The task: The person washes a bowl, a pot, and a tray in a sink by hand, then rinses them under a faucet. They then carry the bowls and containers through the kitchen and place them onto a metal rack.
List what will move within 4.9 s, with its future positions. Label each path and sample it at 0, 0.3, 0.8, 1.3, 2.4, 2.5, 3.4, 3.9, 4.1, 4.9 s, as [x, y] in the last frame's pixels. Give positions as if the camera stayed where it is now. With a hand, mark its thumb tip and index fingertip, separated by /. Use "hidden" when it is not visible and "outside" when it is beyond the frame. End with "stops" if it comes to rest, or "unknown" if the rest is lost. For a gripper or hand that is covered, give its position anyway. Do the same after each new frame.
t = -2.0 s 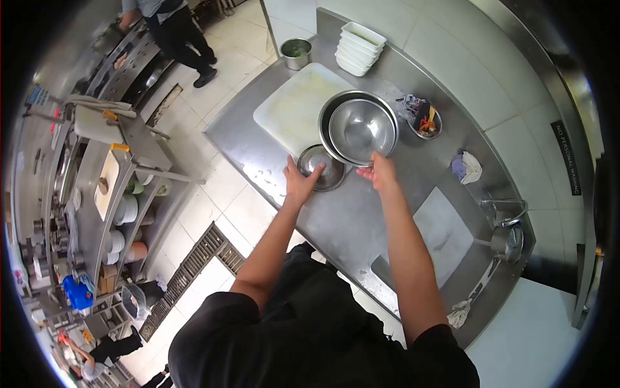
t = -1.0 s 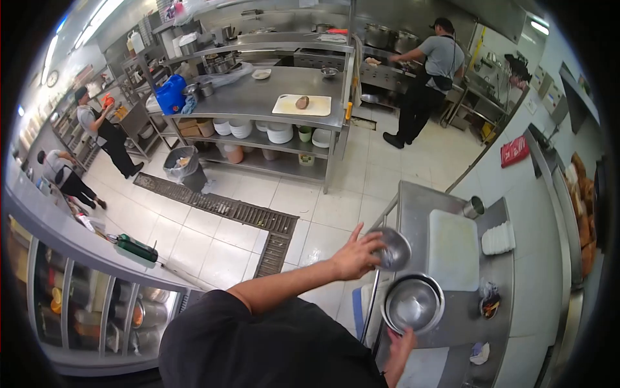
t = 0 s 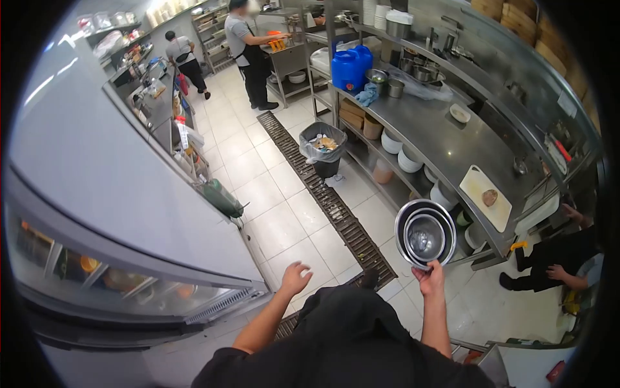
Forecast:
nested pair of large steel mixing bowls: [425, 233] [418, 196] [379, 157] [339, 109] [293, 78] [295, 76] [288, 47] [284, 46] [285, 45] [300, 36]
small steel bowl: [424, 238] [417, 199] [378, 159] [339, 109] [293, 78] [295, 76] [288, 47] [282, 47] [284, 45] [299, 36]
left hand: [311, 274]/[308, 269] [295, 310]/[292, 313] [293, 257]/[292, 262] [271, 147]/[268, 149] [264, 77]/[265, 80] [261, 73]/[262, 76] [281, 45]/[284, 50] [279, 42]/[282, 46] [282, 40]/[283, 45] [291, 33]/[294, 36]
right hand: [429, 263]/[423, 257] [427, 217]/[422, 215] [386, 172]/[381, 173] [344, 120]/[343, 121] [293, 82]/[292, 84] [293, 80]/[293, 82] [290, 47]/[292, 49] [278, 40]/[282, 43] [282, 37]/[285, 39] [333, 16]/[343, 15]

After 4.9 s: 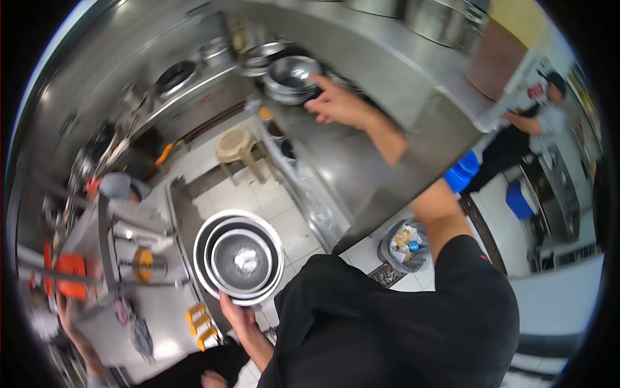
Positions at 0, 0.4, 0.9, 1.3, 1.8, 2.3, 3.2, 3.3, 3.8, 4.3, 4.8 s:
nested pair of large steel mixing bowls: [238, 257] [241, 252] [252, 261] [247, 275] [243, 283] [248, 282] [245, 278] [245, 277] [244, 275] [239, 274] [228, 277]
small steel bowl: [241, 262] [241, 252] [249, 258] [240, 273] [237, 278] [241, 278] [236, 274] [237, 273] [237, 272] [231, 273] [221, 279]
left hand: [221, 287]/[229, 276] [233, 274]/[239, 270] [242, 287]/[247, 280] [238, 299]/[245, 298] [230, 301]/[232, 303] [235, 301]/[236, 304] [232, 297]/[232, 302] [233, 297]/[233, 301] [235, 298]/[235, 299] [236, 300]/[238, 300] [236, 305]/[237, 304]
right hand: [310, 108]/[311, 84] [476, 230]/[478, 211] [515, 295]/[528, 286] [521, 296]/[531, 288] [517, 297]/[527, 291] [518, 286]/[528, 282] [523, 273]/[530, 273] [522, 271]/[529, 270] [521, 253]/[517, 257] [439, 135]/[439, 120] [300, 110]/[306, 79]

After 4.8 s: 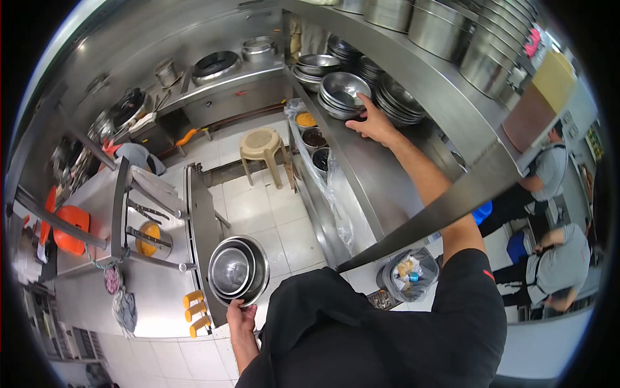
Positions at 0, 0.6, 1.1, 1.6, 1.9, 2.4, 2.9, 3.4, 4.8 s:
nested pair of large steel mixing bowls: [238, 271] [236, 296] [235, 292] [248, 247] [250, 203] [237, 156] [237, 169] [225, 182] [233, 184]
small steel bowl: [231, 271] [228, 298] [228, 293] [240, 245] [242, 200] [232, 152] [231, 164] [219, 180] [228, 179]
short stack of steel bowls: [344, 95] [337, 77] [369, 71] [370, 62] stops
left hand: [240, 299]/[241, 298] [247, 322]/[247, 321] [243, 320]/[244, 318] [246, 276]/[250, 273] [240, 228]/[244, 227] [223, 175]/[226, 175] [222, 189]/[226, 188] [211, 203]/[215, 204] [217, 203]/[219, 203]
right hand: [349, 124]/[359, 98] [347, 98]/[351, 89] [381, 64]/[390, 61] [448, 91]/[448, 96] [521, 193]/[512, 192] [314, 214]/[318, 197] [332, 60]/[341, 73] [334, 73]/[342, 72] [340, 69]/[345, 70]

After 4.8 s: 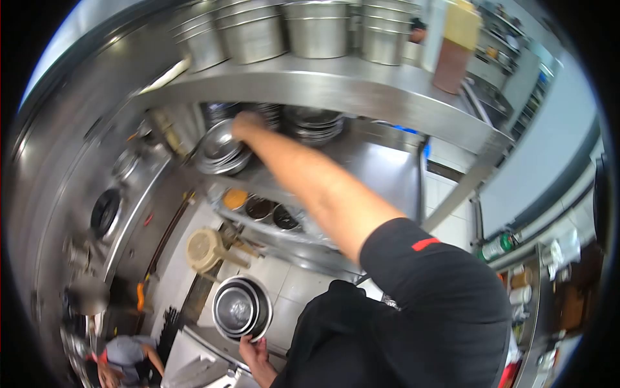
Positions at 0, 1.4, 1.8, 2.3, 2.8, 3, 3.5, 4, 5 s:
nested pair of large steel mixing bowls: [242, 308] [244, 310] [236, 320] [241, 314] [246, 316] [242, 316] stops
small steel bowl: [234, 308] [235, 311] [229, 322] [233, 315] [237, 317] [234, 318] stops
shallow steel bowl: [221, 141] [217, 141] [216, 140] [212, 144] [201, 150] [203, 150] [207, 148] [227, 123] [312, 104]
right hand: [238, 131]/[241, 127] [233, 134]/[237, 133] [233, 131]/[240, 129] [217, 134]/[227, 122] [212, 167]/[213, 155] [213, 166]/[203, 152] [200, 147]/[205, 141] [228, 128]/[234, 121] [330, 108]/[340, 117]

